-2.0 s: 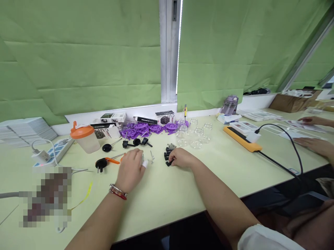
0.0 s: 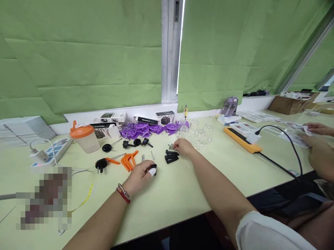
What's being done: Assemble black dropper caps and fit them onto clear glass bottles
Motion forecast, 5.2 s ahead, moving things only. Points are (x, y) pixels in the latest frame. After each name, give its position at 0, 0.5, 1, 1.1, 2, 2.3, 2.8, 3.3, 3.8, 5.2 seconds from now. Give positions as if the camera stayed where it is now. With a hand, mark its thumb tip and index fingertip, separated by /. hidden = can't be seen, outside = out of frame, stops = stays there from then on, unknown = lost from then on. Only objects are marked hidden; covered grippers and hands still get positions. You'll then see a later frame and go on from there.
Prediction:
right hand: (176, 150)/(173, 149) (175, 151)/(172, 151) (175, 150)/(173, 152) (171, 149)/(169, 151) (157, 162)/(154, 164) (179, 145)/(173, 142) (179, 148)/(176, 148) (180, 150)/(174, 148) (177, 150)/(172, 144) (163, 152)/(159, 145)

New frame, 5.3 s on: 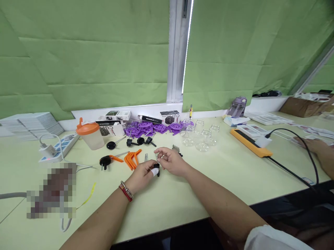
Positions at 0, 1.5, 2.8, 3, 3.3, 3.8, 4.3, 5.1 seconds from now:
black dropper cap: (157, 169) (157, 171) (140, 182) (141, 186) stops
black dropper cap: hidden hidden (171, 161) (172, 162) (163, 166) (158, 175) stops
left hand: (157, 169)/(159, 171) (157, 169)/(159, 172) (131, 177)/(135, 177) (136, 172)/(139, 171) (155, 171)/(157, 162) (152, 171)/(152, 176) (154, 172)/(152, 178) (155, 172)/(151, 178)
right hand: (158, 161)/(154, 154) (160, 167)/(154, 169) (175, 161)/(174, 160) (175, 165)/(173, 163) (166, 171)/(164, 169) (177, 146)/(174, 147) (176, 150)/(173, 151) (176, 150)/(174, 151)

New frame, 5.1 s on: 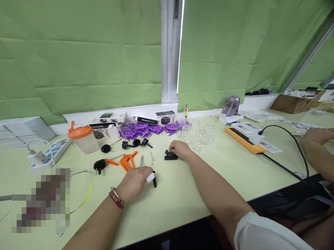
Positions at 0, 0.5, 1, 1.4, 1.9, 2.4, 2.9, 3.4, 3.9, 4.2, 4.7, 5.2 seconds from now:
black dropper cap: (154, 179) (153, 176) (153, 176) (152, 179) (152, 178) (152, 179) (151, 178) (152, 179) (149, 176) (147, 180) (140, 187) (138, 186)
small metal spring: hidden hidden hidden hidden hidden hidden (153, 158) (151, 164) hidden hidden hidden hidden
left hand: (151, 175)/(148, 181) (148, 174)/(147, 178) (146, 174)/(147, 176) (149, 174)/(147, 179) (150, 174)/(147, 179) (151, 174)/(147, 179) (149, 174)/(147, 178) (148, 174)/(147, 177) (146, 172)/(145, 176) (142, 173)/(143, 176) (138, 175)/(141, 179) (138, 175)/(138, 179)
right hand: (172, 150)/(170, 152) (157, 162)/(156, 164) (155, 169)/(151, 172) (175, 144)/(170, 142) (176, 148)/(172, 146) (178, 147)/(174, 145) (155, 158)/(149, 154) (151, 170)/(148, 163) (154, 171)/(150, 172) (152, 176)/(148, 173) (143, 194)/(147, 180) (140, 195)/(145, 177)

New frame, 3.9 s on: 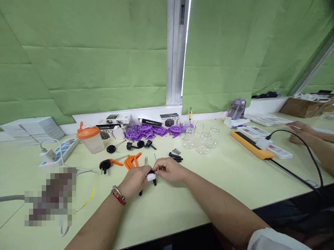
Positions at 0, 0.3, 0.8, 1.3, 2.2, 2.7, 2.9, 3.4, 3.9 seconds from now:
black dropper cap: (153, 178) (151, 181) (144, 188) (141, 188) (145, 189) stops
black dropper cap: (175, 160) (175, 160) (175, 160) (175, 160) (175, 160) (174, 160) (172, 161) (160, 174) (156, 172)
left hand: (150, 174)/(149, 177) (146, 175)/(147, 178) (142, 177)/(145, 180) (142, 176)/(141, 180) (138, 173)/(140, 177) (148, 172)/(148, 173) (148, 172)/(148, 173) (152, 172)/(159, 165) (152, 171)/(154, 172)
right hand: (158, 173)/(154, 174) (156, 178)/(152, 175) (147, 195)/(151, 182) (144, 197)/(148, 179) (149, 173)/(151, 161) (173, 158)/(173, 158) (172, 164)/(173, 161) (158, 173)/(158, 172) (175, 148)/(172, 149)

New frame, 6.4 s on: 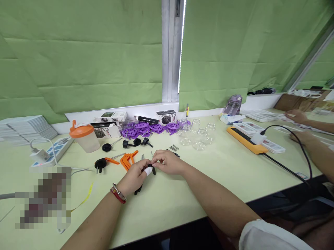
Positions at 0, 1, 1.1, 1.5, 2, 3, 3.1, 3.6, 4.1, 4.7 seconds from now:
black dropper cap: (153, 169) (152, 171) (152, 171) (152, 171) (151, 172) (150, 176) (150, 178) (149, 184) stops
black dropper cap: (173, 156) (173, 156) (173, 156) (173, 156) (173, 156) (173, 156) (173, 156) (171, 156) (165, 160) (155, 170)
left hand: (151, 168)/(152, 170) (151, 168)/(152, 169) (150, 169)/(152, 169) (151, 169)/(153, 169) (151, 169)/(153, 170) (147, 168)/(151, 170) (147, 169)/(149, 172) (140, 173)/(148, 175) (148, 168)/(153, 160) (154, 170)/(156, 169)
right hand: (154, 165)/(151, 166) (178, 148)/(175, 146) (179, 148)/(175, 144) (161, 152)/(158, 145) (154, 164)/(148, 159) (153, 169)/(150, 169) (153, 173)/(150, 172) (174, 156)/(173, 155) (168, 164)/(170, 163) (174, 148)/(172, 149)

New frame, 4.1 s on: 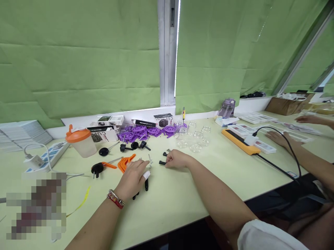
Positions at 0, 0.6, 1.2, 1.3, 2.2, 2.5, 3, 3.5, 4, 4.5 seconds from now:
black dropper cap: (163, 163) (153, 173) (151, 173) stops
left hand: (146, 172)/(151, 163) (152, 173)/(155, 173) (153, 176)/(154, 175) stops
right hand: (166, 167)/(168, 166) (172, 151)/(170, 152) (170, 154)/(168, 153) (170, 154)/(167, 154) (170, 154)/(167, 156) (169, 154)/(167, 155) (153, 165)/(151, 166) (152, 170)/(148, 171) (152, 170)/(147, 171) (157, 156)/(154, 157)

